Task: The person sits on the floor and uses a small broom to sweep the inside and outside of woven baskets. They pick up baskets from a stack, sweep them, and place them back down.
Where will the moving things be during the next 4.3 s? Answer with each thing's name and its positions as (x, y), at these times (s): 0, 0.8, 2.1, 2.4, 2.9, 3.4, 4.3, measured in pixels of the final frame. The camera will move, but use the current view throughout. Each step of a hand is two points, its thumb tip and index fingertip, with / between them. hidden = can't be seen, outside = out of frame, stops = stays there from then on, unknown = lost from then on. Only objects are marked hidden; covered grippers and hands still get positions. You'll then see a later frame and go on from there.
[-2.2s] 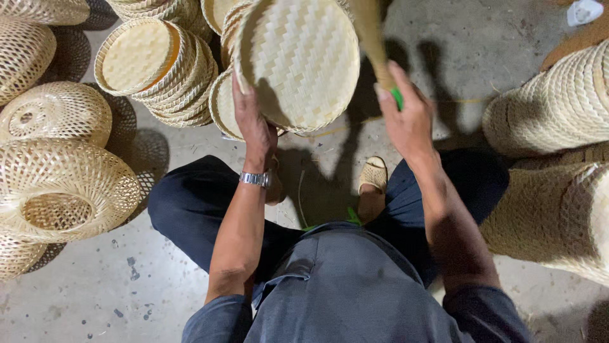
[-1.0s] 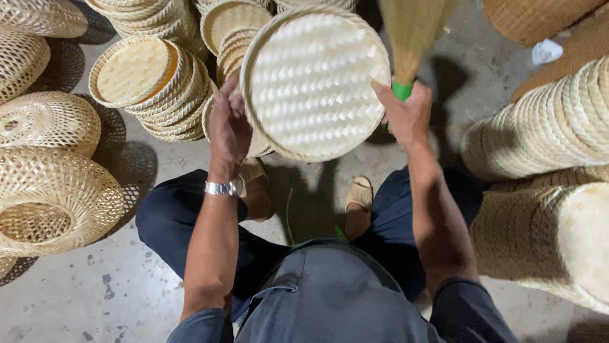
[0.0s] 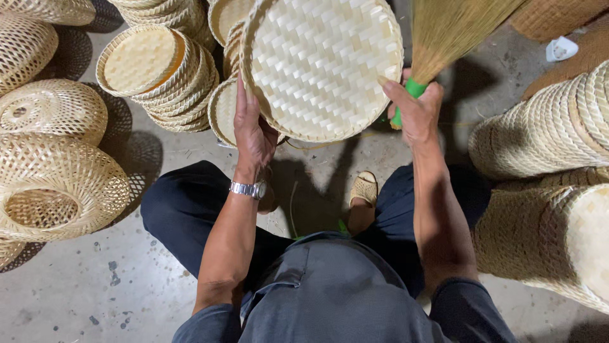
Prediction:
small straw broom with green handle: (438, 46) (421, 57) (351, 169) (528, 196) (533, 216) (529, 212) (409, 131)
round shallow woven basket: (322, 65) (328, 71) (480, 103) outside outside outside outside
left hand: (257, 96)/(242, 70) (271, 112)/(263, 94) (281, 84)/(289, 83) (288, 99)/(293, 100) (290, 114)/(295, 113) (283, 120)/(288, 117) (256, 122)/(254, 114)
right hand: (387, 85)/(392, 80) (386, 88)/(389, 91) (425, 165)/(426, 167) (583, 249)/(585, 254) (570, 262)/(576, 270) (558, 260)/(567, 264) (443, 167)/(458, 160)

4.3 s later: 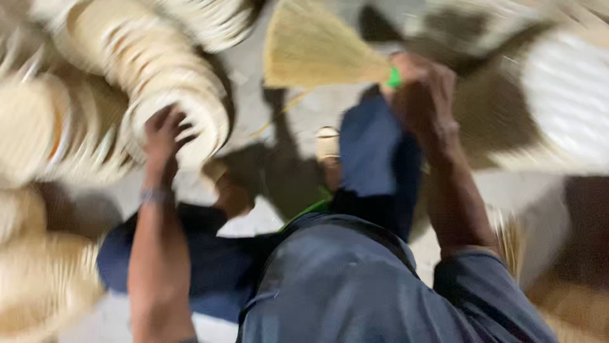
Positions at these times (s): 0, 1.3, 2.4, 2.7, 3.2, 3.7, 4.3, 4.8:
small straw broom with green handle: (328, 55) (209, 43) outside (259, 42) (272, 14) outside outside outside
round shallow woven basket: (179, 128) (217, 91) (212, 52) (185, 43) (127, 47) (212, 54) (273, 18) outside
left hand: (175, 117)/(173, 109) (161, 100)/(148, 85) (236, 109)/(222, 87) (179, 106)/(180, 96) (122, 103)/(118, 89) (225, 116)/(232, 93) (283, 123)/(311, 105) (235, 149)/(235, 143)
right hand: (379, 80)/(391, 65) (267, 80)/(260, 76) (239, 34)/(244, 23) (293, 63)/(283, 54) (294, 71)/(298, 63) (282, 53)/(310, 48) (379, 24)/(386, 13) outside

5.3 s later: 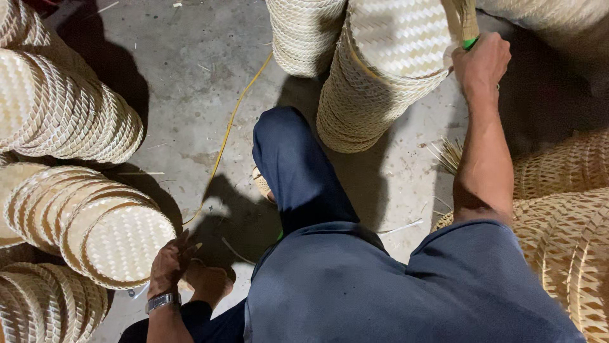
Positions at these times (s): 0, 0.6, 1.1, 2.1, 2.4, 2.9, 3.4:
small straw broom with green handle: (467, 19) (467, 13) (348, 1) (187, 123) (157, 144) (82, 175) (80, 93)
round shallow woven basket: (402, 30) (405, 26) (386, 35) stops
round shallow woven basket: (128, 244) (128, 244) (128, 244) (115, 225) (74, 212) (94, 202) (35, 231)
left hand: (193, 247)/(188, 231) (195, 245)/(189, 230) (198, 241)/(195, 227) (125, 254)/(127, 254) (85, 237)/(81, 234) (100, 230)/(90, 225) (80, 250)/(58, 259)
right hand: (465, 50)/(474, 43) (468, 49)/(476, 42) (374, 46)/(389, 46) (219, 124)/(224, 102) (200, 137)/(173, 127) (134, 157)/(107, 164) (115, 146)/(122, 132)

